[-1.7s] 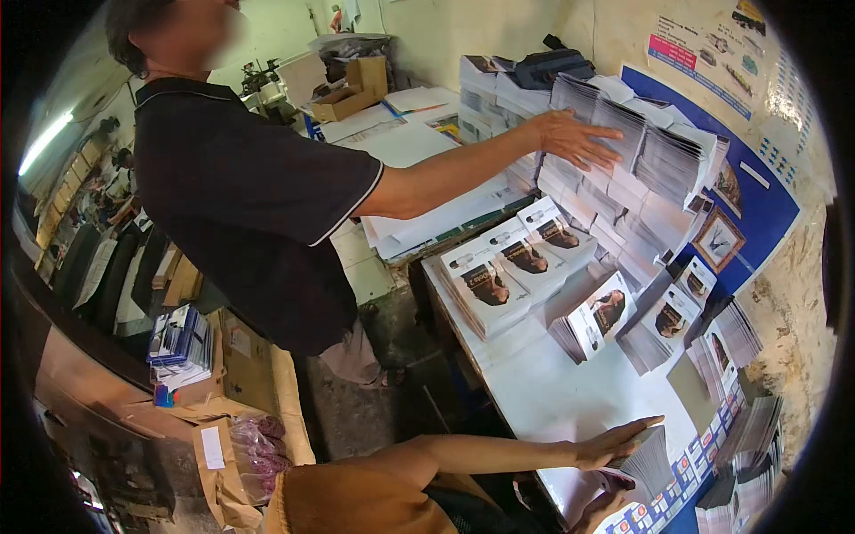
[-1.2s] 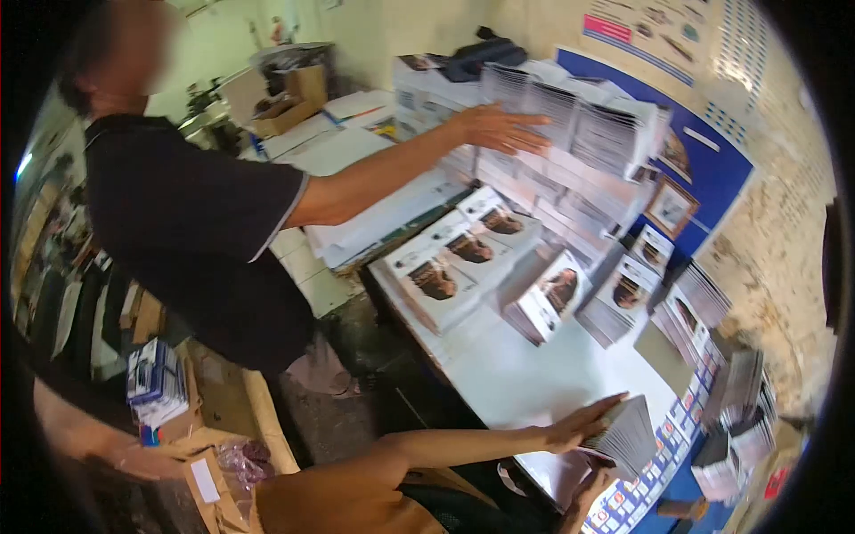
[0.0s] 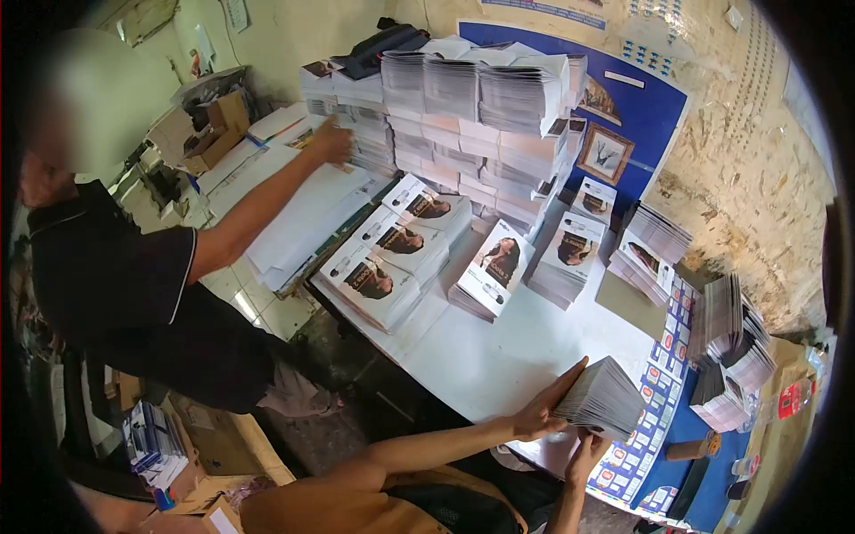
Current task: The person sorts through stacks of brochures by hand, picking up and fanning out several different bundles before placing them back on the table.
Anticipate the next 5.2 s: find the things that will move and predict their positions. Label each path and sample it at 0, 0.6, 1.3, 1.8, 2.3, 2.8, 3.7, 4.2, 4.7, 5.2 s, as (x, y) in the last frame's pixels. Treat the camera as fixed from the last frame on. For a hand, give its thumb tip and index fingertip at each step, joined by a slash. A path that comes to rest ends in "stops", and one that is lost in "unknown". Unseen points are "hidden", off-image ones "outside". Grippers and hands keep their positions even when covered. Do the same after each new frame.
fanned bundle of brochures: (603, 399) (606, 388) (596, 390) (589, 390) (593, 388) (601, 396) (594, 418) (600, 420) stops
left hand: (568, 421)/(583, 363) (577, 415)/(579, 355) (522, 230)/(524, 208) (631, 280)/(610, 258) (727, 288)/(712, 294) (569, 386)/(593, 354) (574, 428)/(584, 371) (560, 471)/(578, 413) stops
right hand: (587, 432)/(598, 420) (586, 420)/(596, 411) (578, 425)/(597, 413) (569, 427)/(594, 407) (574, 424)/(603, 406) (587, 417)/(601, 410) (589, 425)/(601, 419) stops

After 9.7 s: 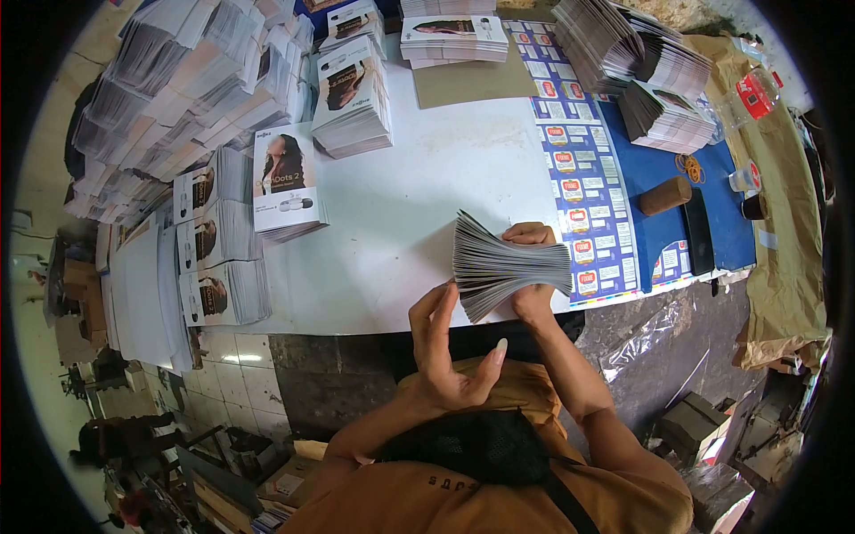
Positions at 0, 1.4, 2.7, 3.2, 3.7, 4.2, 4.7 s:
left hand: (496, 346)/(447, 287) (498, 345)/(438, 284) (493, 348)/(441, 294) (493, 352)/(427, 287) stops

